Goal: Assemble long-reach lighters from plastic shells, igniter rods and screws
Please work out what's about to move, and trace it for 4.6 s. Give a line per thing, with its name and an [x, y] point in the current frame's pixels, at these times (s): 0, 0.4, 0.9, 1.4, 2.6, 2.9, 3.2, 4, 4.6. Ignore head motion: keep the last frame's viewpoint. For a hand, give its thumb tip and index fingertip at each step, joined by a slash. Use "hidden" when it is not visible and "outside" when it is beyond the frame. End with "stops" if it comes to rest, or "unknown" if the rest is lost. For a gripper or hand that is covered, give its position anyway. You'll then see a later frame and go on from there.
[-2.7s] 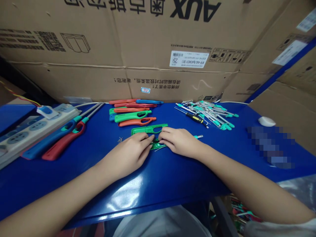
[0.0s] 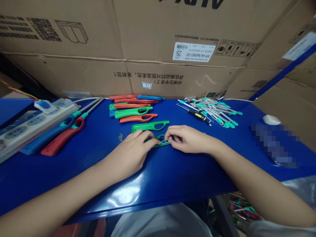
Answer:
left hand: [147, 147]/[160, 144] [148, 147]/[159, 146] [148, 150]/[162, 144] [148, 151]/[161, 144] [147, 151]/[159, 146] [147, 151]/[159, 147] [147, 151]/[160, 148] [149, 152]/[165, 144] [148, 151]/[166, 146]
right hand: [171, 142]/[166, 143] [171, 142]/[167, 143] [170, 143]/[166, 144] [170, 142]/[166, 143] [168, 142]/[169, 143] [171, 142]/[169, 144] [169, 142]/[169, 143] [174, 140]/[171, 143] [176, 141]/[173, 142]

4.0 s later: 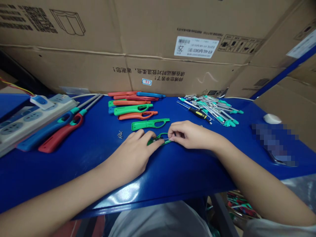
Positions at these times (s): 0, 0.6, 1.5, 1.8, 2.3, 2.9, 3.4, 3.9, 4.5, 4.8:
left hand: [149, 149]/[165, 141] [147, 149]/[166, 144] [150, 147]/[160, 145] [150, 148]/[160, 145] [149, 148]/[159, 146] [151, 148]/[160, 145] stops
right hand: [175, 138]/[171, 141] [176, 139]/[173, 140] [176, 142]/[174, 141] [176, 144]/[174, 142] [175, 145]/[172, 143] [175, 145]/[174, 144] [175, 146]/[172, 144] [175, 145]/[173, 142] [179, 128]/[175, 127] [214, 106]/[211, 103]

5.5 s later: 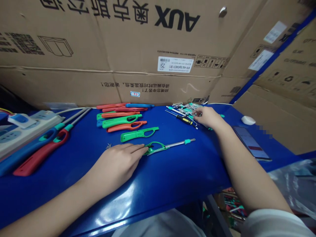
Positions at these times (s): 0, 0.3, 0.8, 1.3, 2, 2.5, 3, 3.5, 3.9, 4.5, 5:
teal plastic trigger: hidden hidden [172, 131] [166, 133] [168, 134] [167, 131] [155, 147] [150, 147] [150, 149] stops
left hand: [140, 156]/[148, 150] [141, 156]/[149, 148] [145, 156]/[150, 147] [145, 155]/[149, 146] [145, 154]/[150, 147] [144, 154]/[150, 147] [144, 154]/[148, 149] [144, 156]/[148, 150] [144, 156]/[146, 150] [143, 157]/[154, 147] [140, 159]/[154, 146]
right hand: [196, 118]/[193, 116] [192, 119]/[194, 118] [170, 132]/[176, 133] [173, 132]/[171, 133] [170, 131]/[171, 131] [167, 133]/[175, 132] [163, 147]/[163, 150] [157, 147]/[159, 151] [158, 148]/[159, 152] [160, 151]/[160, 153] [163, 149]/[159, 148]

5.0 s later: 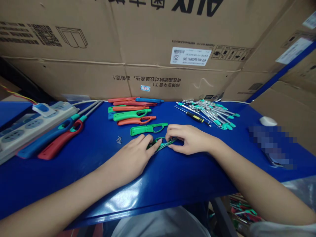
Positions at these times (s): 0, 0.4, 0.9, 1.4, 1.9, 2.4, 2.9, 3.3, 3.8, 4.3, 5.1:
green lighter shell half with metal rod: [160, 145] [160, 144] [160, 144] [160, 145] [159, 144] [159, 143] [159, 142] [162, 141] [165, 141] stops
left hand: [148, 153]/[162, 142] [149, 152]/[161, 142] [148, 151]/[160, 142] [148, 152]/[160, 143] [147, 153]/[160, 144] [150, 150]/[155, 147] [150, 151]/[156, 148] [152, 149]/[157, 143] [151, 147]/[156, 140] stops
right hand: [172, 146]/[168, 144] [173, 145]/[169, 144] [172, 148]/[168, 145] [172, 148]/[168, 146] [172, 146]/[168, 144] [171, 144]/[169, 144] [171, 148]/[169, 147] [187, 117]/[185, 114] [220, 111]/[217, 111] [224, 120]/[221, 120] [222, 115]/[218, 111]

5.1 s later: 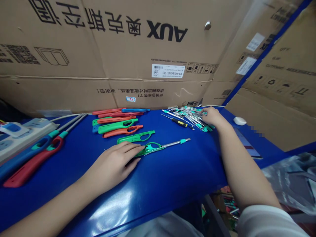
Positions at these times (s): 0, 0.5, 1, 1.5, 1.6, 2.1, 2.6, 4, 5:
small metal and white valve part: hidden hidden hidden [159, 127] [152, 139] [147, 146] [147, 150] [141, 143] [144, 148]
left hand: [139, 158]/[145, 148] [139, 158]/[145, 150] [139, 158]/[145, 150] [147, 154]/[147, 137] [149, 157]/[148, 136] [143, 155]/[150, 144] [147, 157]/[152, 154] [141, 147]/[139, 147] [143, 149]/[144, 150]
right hand: [203, 118]/[199, 115] [196, 117]/[196, 118] [192, 118]/[194, 118] [155, 134]/[161, 130] [145, 149]/[151, 144] [150, 141]/[147, 142] [149, 143]/[145, 149] [151, 147]/[153, 147] [150, 147]/[153, 147]

